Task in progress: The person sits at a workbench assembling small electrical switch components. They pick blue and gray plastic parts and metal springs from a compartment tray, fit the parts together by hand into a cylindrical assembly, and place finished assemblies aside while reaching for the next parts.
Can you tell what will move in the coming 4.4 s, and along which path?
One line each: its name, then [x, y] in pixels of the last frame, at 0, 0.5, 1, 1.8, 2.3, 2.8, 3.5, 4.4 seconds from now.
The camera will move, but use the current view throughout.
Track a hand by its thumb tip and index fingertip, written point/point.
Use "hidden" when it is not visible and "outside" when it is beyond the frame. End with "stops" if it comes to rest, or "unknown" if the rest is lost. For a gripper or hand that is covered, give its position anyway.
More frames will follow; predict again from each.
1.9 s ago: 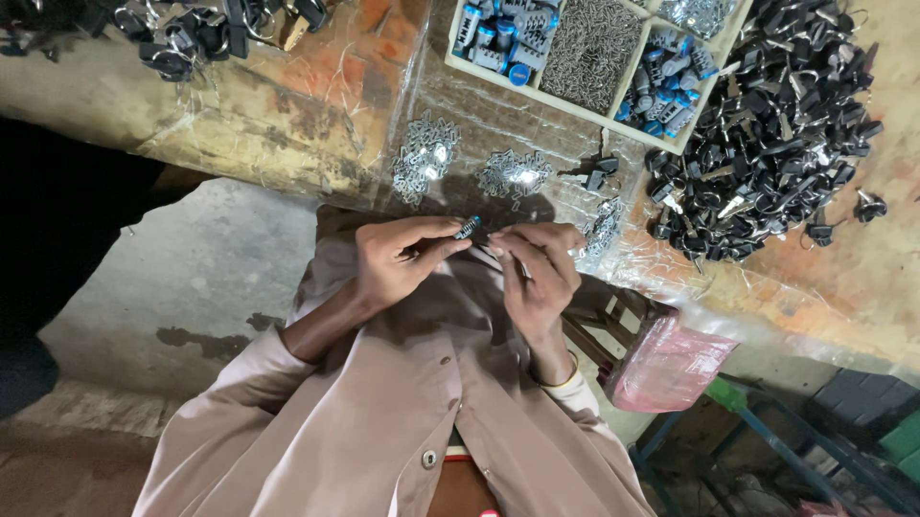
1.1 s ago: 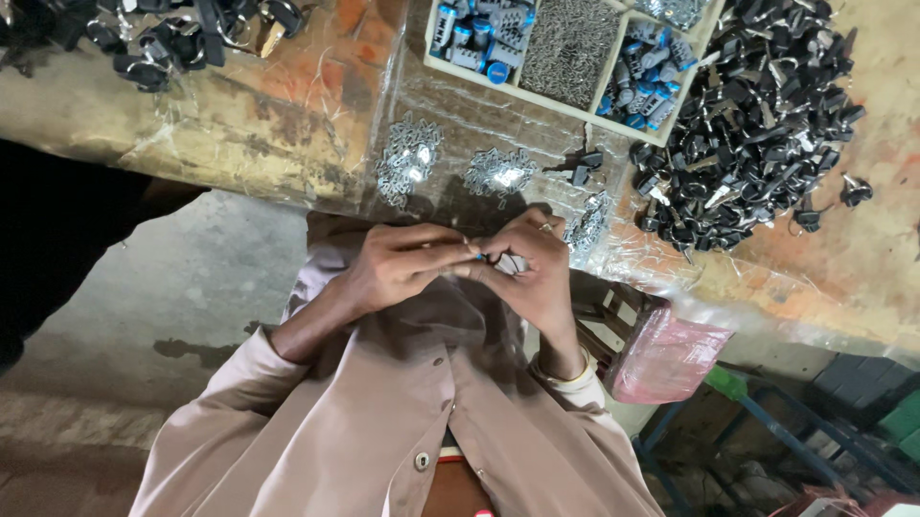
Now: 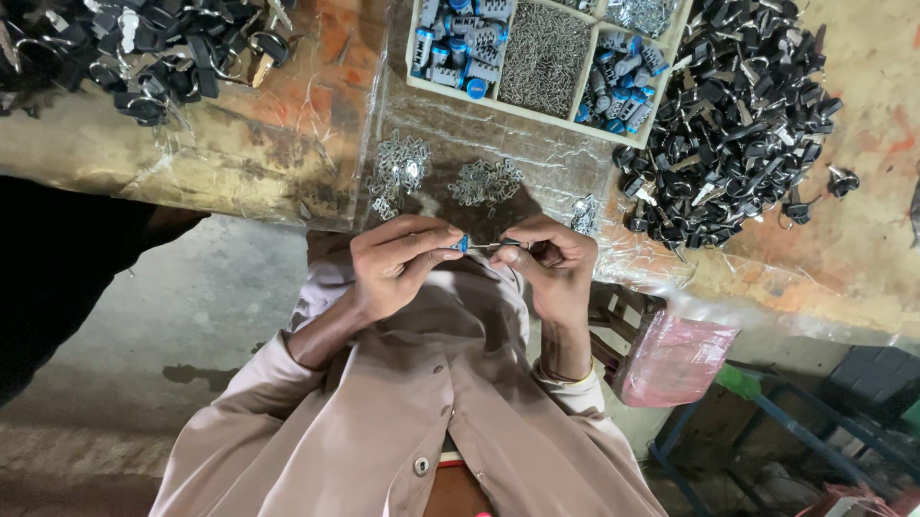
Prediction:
gray lock cylinder with blue cap: [459, 244] [515, 279] hidden hidden hidden hidden hidden hidden
black-headed keys on a ring: [512, 246] [545, 261] hidden hidden hidden hidden hidden hidden
gray lock cylinder with blue cap: hidden hidden hidden hidden hidden [570, 71] [535, 88] [543, 108]
black-headed keys on a ring: hidden hidden hidden [737, 206] [591, 189] [605, 184] [595, 206] [595, 206]
left hand: [448, 245]/[455, 231] [471, 269]/[465, 246] [468, 254]/[465, 241] [525, 164]/[533, 148] [607, 110]/[596, 82] [576, 88]/[591, 64] [527, 106]/[537, 73] [530, 128]/[533, 95]
right hand: [506, 250]/[515, 236] [552, 266]/[540, 253] outside [711, 187]/[722, 179] [566, 186]/[571, 166] [573, 169]/[576, 152] [574, 92]/[584, 85] [566, 114]/[570, 97]

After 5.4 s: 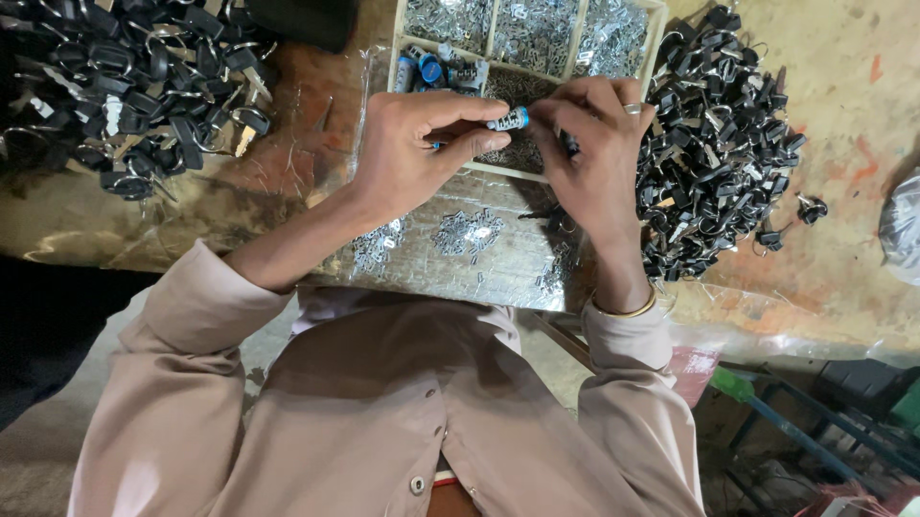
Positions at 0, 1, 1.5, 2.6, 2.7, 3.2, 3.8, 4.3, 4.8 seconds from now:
left hand: [498, 140]/[500, 107] [496, 144]/[495, 116] [495, 139]/[499, 111] [490, 142]/[489, 122] [491, 144]/[489, 123] [498, 142]/[493, 123] [495, 140]/[489, 123] [498, 136]/[495, 120] [477, 136]/[471, 118]
right hand: [532, 127]/[537, 115] [514, 139]/[523, 122] [526, 125]/[530, 112] [523, 128]/[521, 118] [523, 127]/[523, 118] [519, 130]/[522, 117] [528, 128]/[526, 112] [582, 120]/[576, 71] [544, 233]/[556, 204]

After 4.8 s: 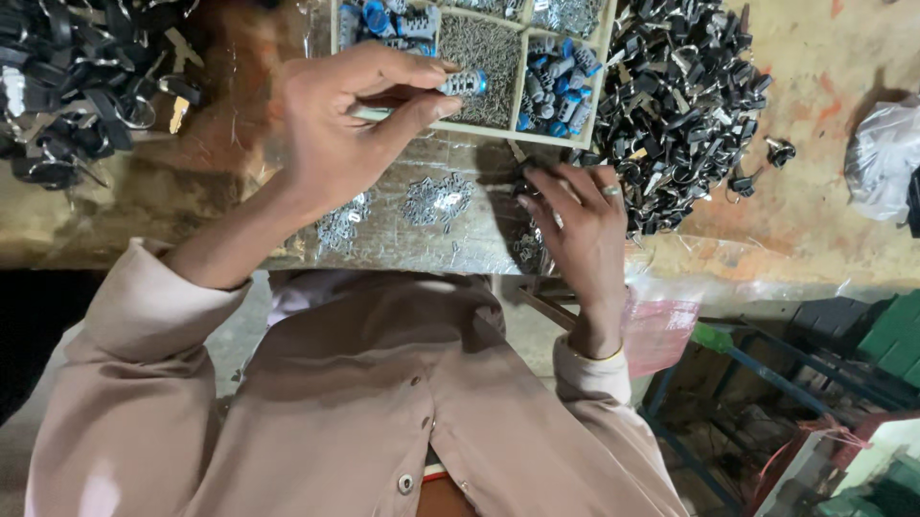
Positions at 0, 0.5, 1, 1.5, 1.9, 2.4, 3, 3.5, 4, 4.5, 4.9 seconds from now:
gray lock cylinder with blue cap: [464, 83] [394, 261] [409, 255] [414, 255] [384, 253] [401, 257] [421, 260] [418, 257] [418, 255] [422, 257] [439, 280]
left hand: [444, 102]/[435, 81] [381, 276]/[371, 256] [397, 268]/[394, 253] [402, 271]/[400, 252] [376, 273]/[368, 257] [388, 272]/[384, 257] [409, 274]/[407, 258] [409, 273]/[404, 255] [410, 273]/[404, 254] [404, 272]/[404, 257] [422, 294]/[425, 280]
right hand: [524, 203]/[534, 171] [462, 283]/[456, 274] [430, 267]/[432, 255] [429, 262]/[445, 235] [411, 257]/[397, 226] [439, 267]/[452, 255] [432, 268]/[449, 255] [451, 278]/[453, 274] [441, 264]/[444, 255] [427, 270]/[441, 257] [441, 292]/[442, 284]

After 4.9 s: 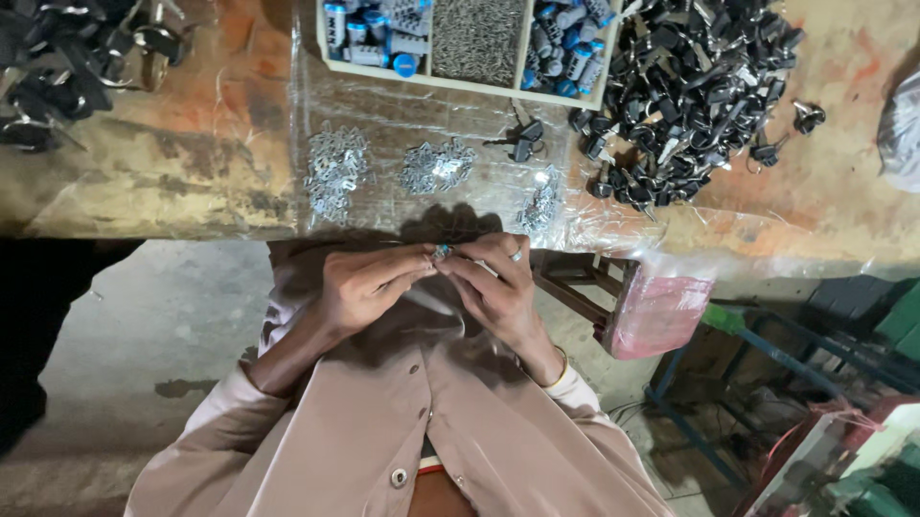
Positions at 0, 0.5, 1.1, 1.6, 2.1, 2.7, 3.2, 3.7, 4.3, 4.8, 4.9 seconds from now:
gray lock cylinder with blue cap: [441, 254] [445, 259] [399, 231] [403, 223] [408, 222] [408, 220] [386, 224] [398, 227] [411, 225] [418, 231] [420, 230]
left hand: [424, 269]/[427, 255] [425, 272]/[428, 257] [384, 247]/[382, 231] [394, 241]/[388, 225] [395, 240]/[390, 226] [400, 239]/[394, 220] [378, 240]/[370, 223] [390, 245]/[381, 229] [399, 244]/[396, 223] [404, 248]/[403, 233] [407, 248]/[403, 231]
right hand: [444, 267]/[445, 258] [486, 260]/[490, 243] [476, 250]/[491, 227] [446, 243]/[444, 235] [456, 244]/[478, 205] [430, 239]/[428, 220] [395, 238]/[405, 200] [427, 246]/[424, 234] [419, 239]/[433, 213] [424, 251]/[427, 239] [422, 250]/[421, 231]

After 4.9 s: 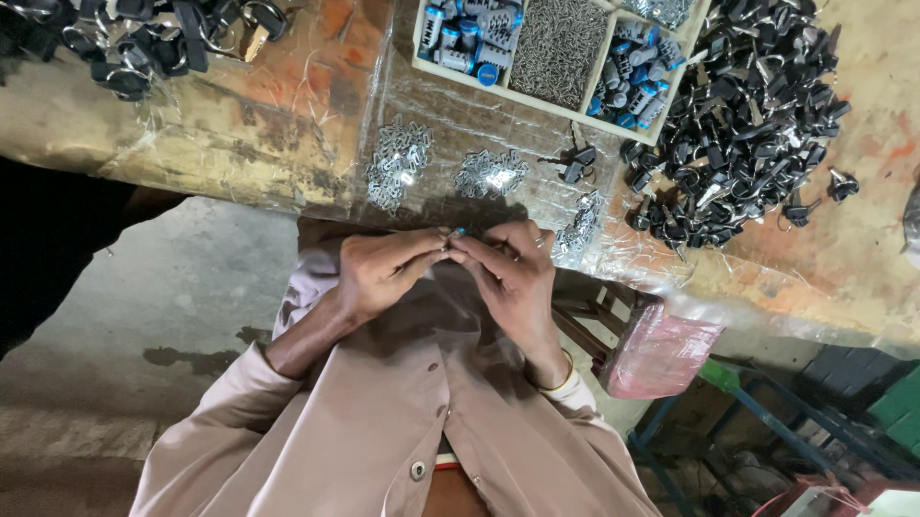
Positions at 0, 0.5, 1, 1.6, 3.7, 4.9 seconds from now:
gray lock cylinder with blue cap: [456, 237] [449, 232] [450, 230] [465, 258] hidden hidden
left hand: [440, 252]/[440, 235] [439, 248]/[434, 228] [437, 247]/[434, 226] [449, 272]/[456, 258] [473, 270]/[479, 250] [559, 94]/[583, 91]
right hand: [455, 256]/[459, 237] [478, 262]/[483, 254] [457, 245]/[468, 235] [458, 273]/[471, 253] unknown

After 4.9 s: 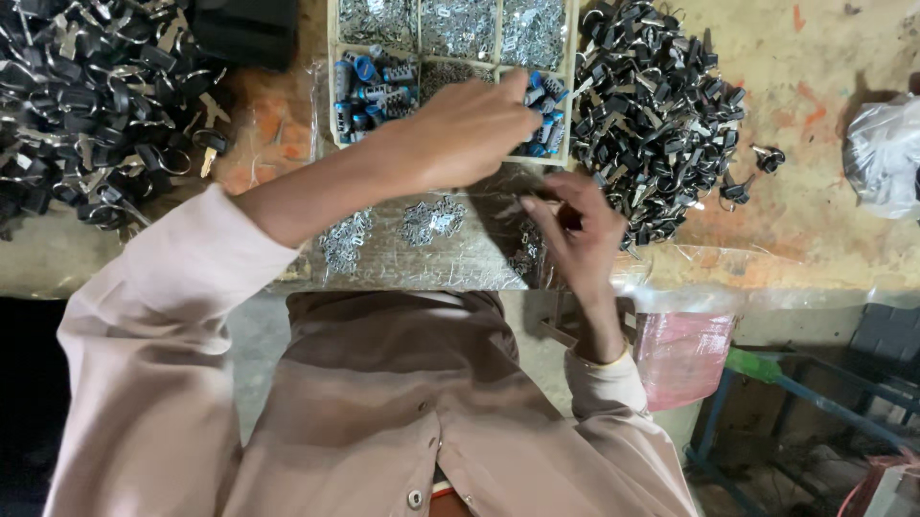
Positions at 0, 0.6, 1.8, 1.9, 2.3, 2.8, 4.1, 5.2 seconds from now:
black-headed keys on a ring: [540, 200] [508, 196] [508, 196] [508, 196] [508, 196] [508, 196] [508, 196] hidden
left hand: [483, 139]/[504, 131] [439, 118]/[438, 91] [444, 131]/[438, 107] [445, 133]/[438, 109] [443, 132]/[436, 111] [442, 129]/[436, 105] [440, 128]/[433, 111] [438, 128]/[432, 112]
right hand: [531, 201]/[553, 191] [484, 135]/[491, 123] [467, 111]/[460, 100] [470, 111]/[459, 101] [457, 122]/[450, 107] [476, 116]/[479, 106] [473, 126]/[474, 114] [463, 114]/[462, 103]

